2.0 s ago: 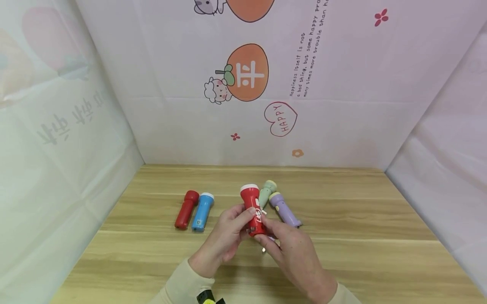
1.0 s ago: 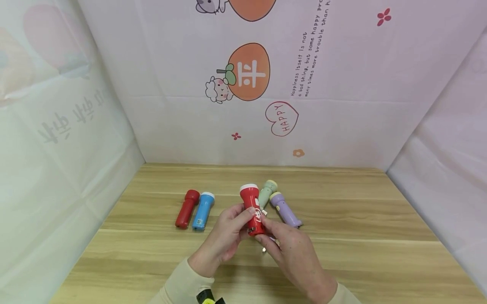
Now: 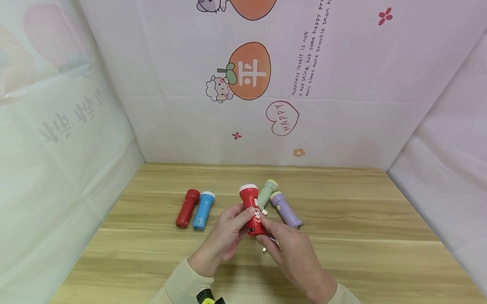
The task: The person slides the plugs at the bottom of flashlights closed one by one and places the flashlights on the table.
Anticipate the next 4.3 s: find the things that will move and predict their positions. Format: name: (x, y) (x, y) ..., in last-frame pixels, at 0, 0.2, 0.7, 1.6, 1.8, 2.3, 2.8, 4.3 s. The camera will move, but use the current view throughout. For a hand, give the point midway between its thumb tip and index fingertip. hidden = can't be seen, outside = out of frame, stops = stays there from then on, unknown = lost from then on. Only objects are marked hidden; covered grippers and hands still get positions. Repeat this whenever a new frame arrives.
red flashlight with white rim: (253, 209) (252, 210) (252, 210) (252, 211) (252, 211) (252, 210) (252, 210) (227, 210)
left hand: (261, 207) (261, 208) (261, 208) (261, 209) (260, 208) (260, 208) (261, 207) (233, 218)
right hand: (260, 228) (262, 229) (262, 229) (263, 230) (263, 229) (262, 228) (262, 229) (277, 222)

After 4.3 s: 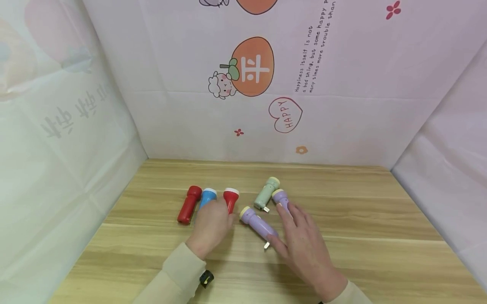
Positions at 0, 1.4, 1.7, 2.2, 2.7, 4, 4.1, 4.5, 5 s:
left hand: (235, 216) (229, 213) (229, 213) (230, 213) (238, 204) (270, 227) stops
right hand: (278, 220) (277, 224) (277, 224) (278, 224) (281, 223) (288, 223) stops

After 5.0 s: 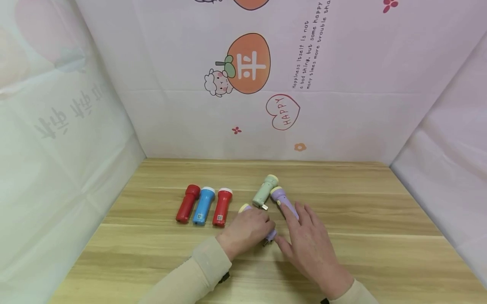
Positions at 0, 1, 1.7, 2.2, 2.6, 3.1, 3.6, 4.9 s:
right hand: (284, 221) (283, 222) (281, 224) (277, 228) (278, 229) (276, 230) (274, 232) (276, 239)

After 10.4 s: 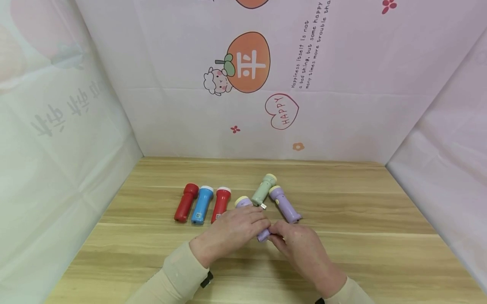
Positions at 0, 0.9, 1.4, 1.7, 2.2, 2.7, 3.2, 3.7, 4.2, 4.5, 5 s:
purple flashlight with yellow rim: (254, 219) (254, 218) (254, 217) (252, 217) (249, 216) (248, 218) (246, 217) (245, 212) stops

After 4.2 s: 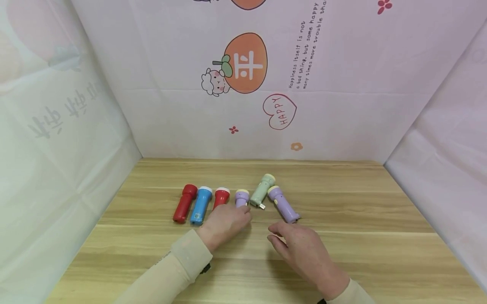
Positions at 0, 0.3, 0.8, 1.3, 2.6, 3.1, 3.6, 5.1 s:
left hand: (245, 222) (246, 221) (245, 218) (253, 209) (265, 195) (267, 194) (265, 195) (263, 190)
right hand: (276, 236) (275, 236) (277, 235) (280, 232) stops

